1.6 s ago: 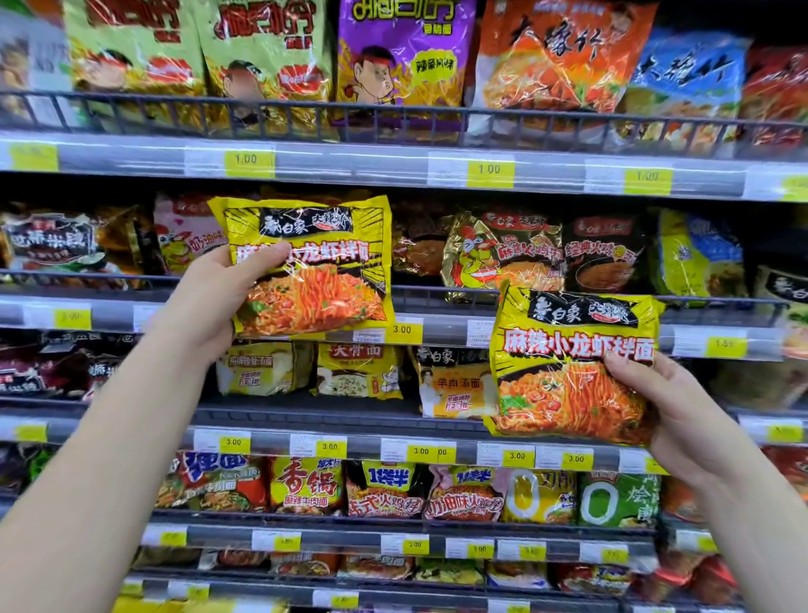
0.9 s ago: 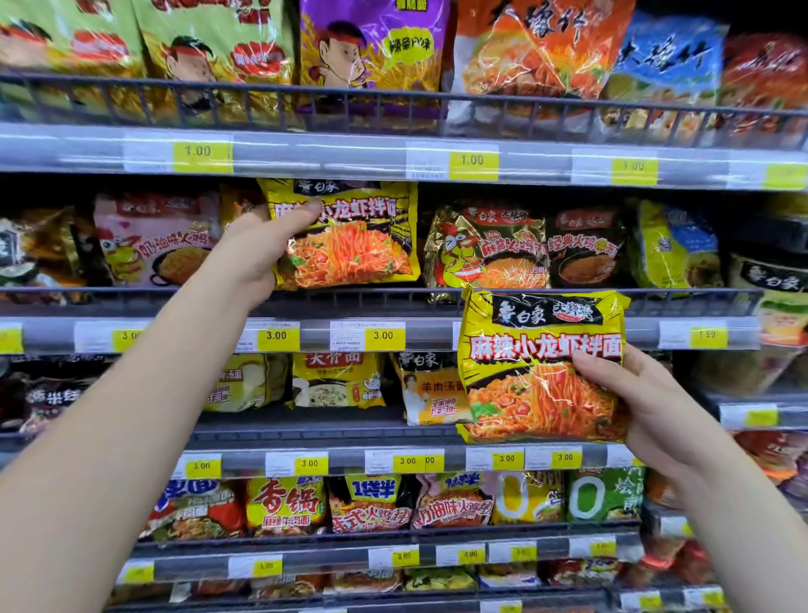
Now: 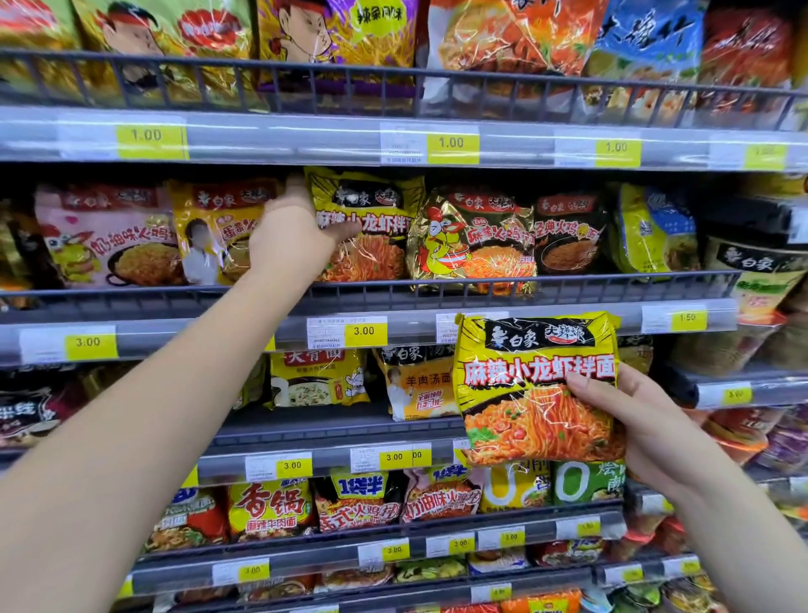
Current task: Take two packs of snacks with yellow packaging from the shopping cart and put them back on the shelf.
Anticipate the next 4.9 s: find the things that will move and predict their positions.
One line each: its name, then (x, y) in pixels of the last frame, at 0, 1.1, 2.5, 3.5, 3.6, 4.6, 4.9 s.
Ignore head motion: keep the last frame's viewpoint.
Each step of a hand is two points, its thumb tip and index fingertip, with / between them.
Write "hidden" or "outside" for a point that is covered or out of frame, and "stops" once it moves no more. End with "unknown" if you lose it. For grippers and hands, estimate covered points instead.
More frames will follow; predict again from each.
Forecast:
yellow crayfish noodle pack: (538, 388) (518, 378) (352, 224) (358, 233) stops
left hand: (360, 220)/(296, 194) (349, 255)/(316, 183) (308, 230)/(275, 207) (333, 256)/(292, 228) (331, 254)/(292, 221) (311, 256)/(283, 225) (263, 264)/(236, 229)
right hand: (564, 395)/(549, 370) (549, 372)/(532, 353) (344, 195)/(389, 213) (388, 232)/(412, 212) (391, 234)/(417, 213) (350, 264)/(367, 231) (318, 272)/(329, 227)

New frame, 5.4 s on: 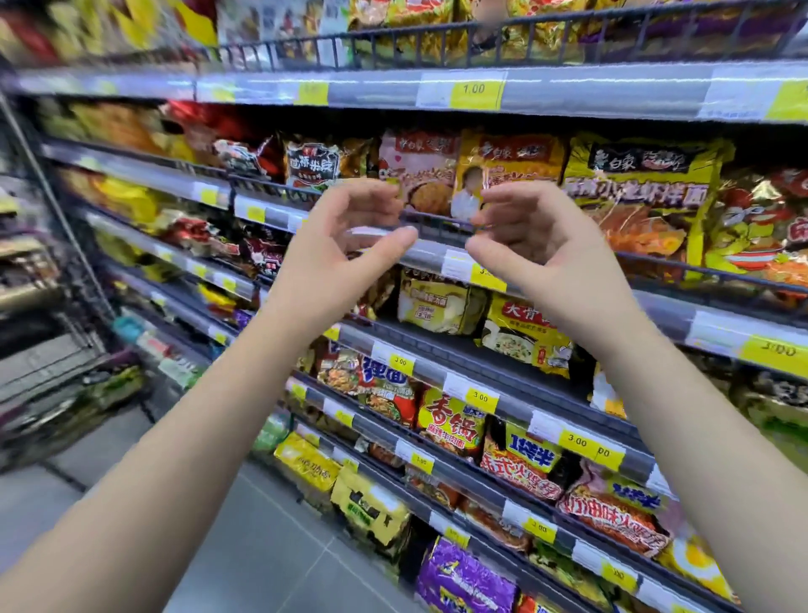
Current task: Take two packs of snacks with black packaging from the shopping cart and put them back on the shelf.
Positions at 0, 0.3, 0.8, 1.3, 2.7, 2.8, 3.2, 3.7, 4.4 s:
left hand: (407, 233)/(393, 198) (257, 281)/(239, 251) outside outside outside outside outside (38, 357)/(31, 367) (85, 391)/(76, 407)
right hand: (473, 245)/(485, 202) (337, 278)/(342, 235) (39, 307)/(44, 265) outside outside outside (3, 286)/(8, 278) (62, 350)/(78, 347) (100, 383)/(123, 379)

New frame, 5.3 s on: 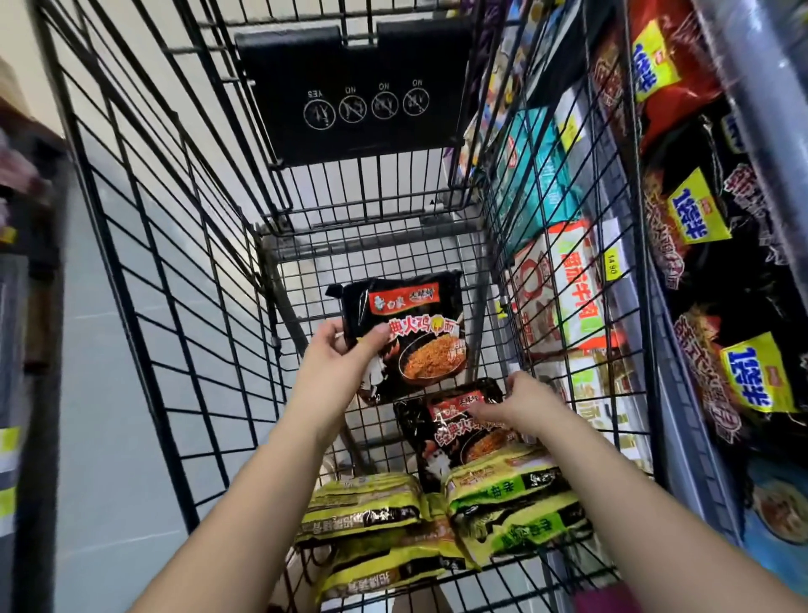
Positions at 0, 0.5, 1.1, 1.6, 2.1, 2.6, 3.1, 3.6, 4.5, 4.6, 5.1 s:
black spicy chicken noodle pack: (404, 336) (385, 318) (364, 311) (277, 206) hidden hidden hidden hidden hidden hidden hidden
black spicy chicken noodle pack: (454, 430) (449, 427) (445, 381) (484, 276) hidden hidden hidden hidden hidden hidden hidden
left hand: (390, 328)/(374, 320) (369, 309)/(347, 295) (336, 309)/(330, 293) (224, 192)/(230, 179) unknown
right hand: (466, 407)/(510, 380) (457, 429)/(494, 401) (451, 389)/(465, 356) (507, 281)/(538, 269) unknown

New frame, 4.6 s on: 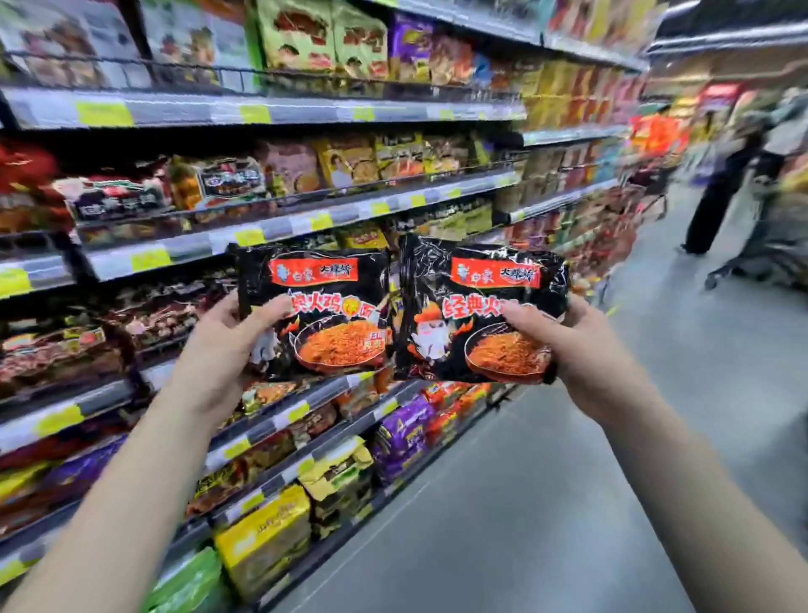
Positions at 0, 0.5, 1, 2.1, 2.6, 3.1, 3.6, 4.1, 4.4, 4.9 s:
black spicy chicken noodle pack: (316, 311) (438, 260) (470, 189) (496, 170) (495, 157) (486, 145) (480, 142) (475, 149) stops
black spicy chicken noodle pack: (481, 311) (558, 267) (550, 190) (539, 161) (528, 156) (534, 156) (535, 159) (527, 162) stops
left hand: (290, 298)/(283, 305) (424, 247)/(414, 248) (463, 180)/(448, 188) (493, 162)/(466, 170) (490, 152)/(471, 153) (479, 138)/(462, 141) (472, 135)/(452, 141) (469, 141)/(448, 141) (462, 148)/(446, 140) (455, 154)/(442, 129)
right hand: (508, 315)/(506, 295) (580, 267)/(580, 255) (567, 185)/(564, 181) (546, 161)/(535, 159) (534, 155)/(525, 155) (540, 156)/(531, 153) (543, 156)/(530, 157) (539, 159)/(524, 160) stops

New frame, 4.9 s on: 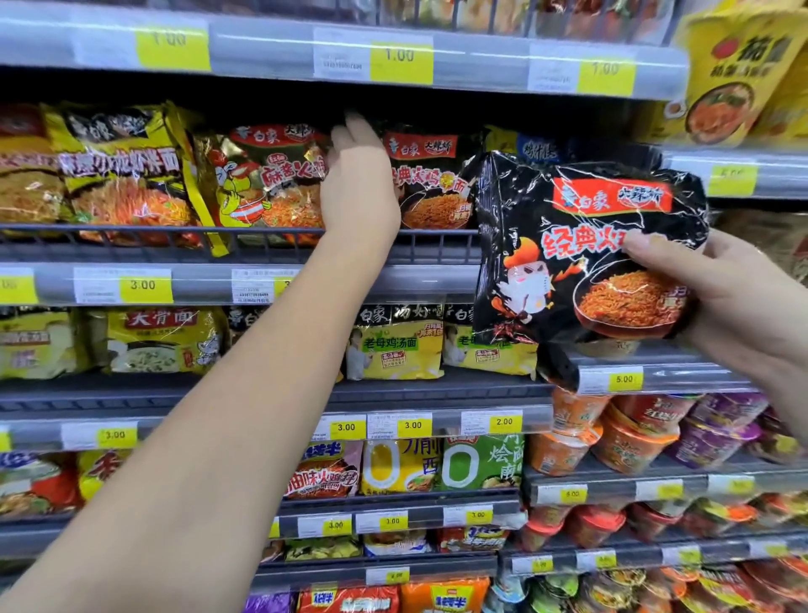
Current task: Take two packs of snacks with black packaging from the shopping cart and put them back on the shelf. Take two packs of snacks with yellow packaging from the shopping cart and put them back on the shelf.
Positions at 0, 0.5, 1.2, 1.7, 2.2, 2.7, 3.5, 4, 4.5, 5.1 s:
black spicy chicken noodle pack: (429, 183) (408, 183) (408, 183) hidden hidden hidden hidden hidden hidden hidden
black spicy chicken noodle pack: (590, 249) (527, 202) (514, 180) (467, 156) (432, 179) (435, 187) (463, 146) hidden hidden hidden
left hand: (392, 187)/(345, 115) (384, 180)/(357, 121) (369, 180)/(371, 173) (355, 189)/(359, 174) (329, 180)/(336, 158) (345, 189)/(350, 165) (218, 179)/(196, 142) unknown
right hand: (635, 246)/(609, 229) (553, 187)/(543, 187) (529, 154)/(535, 163) (485, 122)/(490, 136) (443, 154)/(478, 173) (447, 167)/(495, 159) (310, 168)/(319, 137) outside unknown

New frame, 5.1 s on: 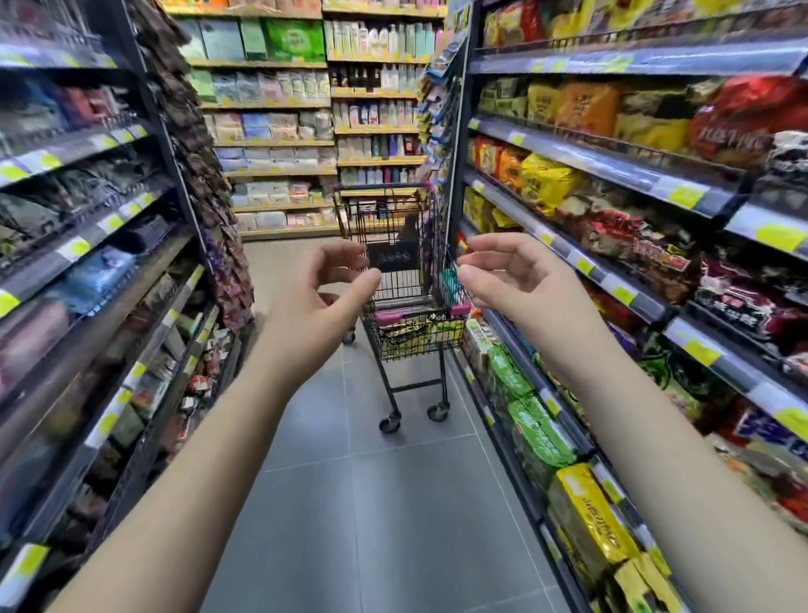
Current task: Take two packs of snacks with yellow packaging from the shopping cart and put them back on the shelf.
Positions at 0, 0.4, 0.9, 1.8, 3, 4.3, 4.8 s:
yellow pork bone soup noodle pack: hidden hidden (400, 340) (400, 340) (402, 340) (392, 285) (375, 268)
left hand: (373, 271)/(363, 249) (393, 227)/(389, 216) (396, 206)/(392, 202) (380, 232)/(377, 231) (388, 329)/(392, 325) (385, 280)/(388, 271) (371, 254)/(367, 262)
right hand: (465, 275)/(471, 249) (436, 219)/(441, 205) (426, 201)/(428, 194) (399, 223)/(403, 222) (412, 281)/(414, 280) (411, 287)/(410, 284) (420, 328)/(409, 328)

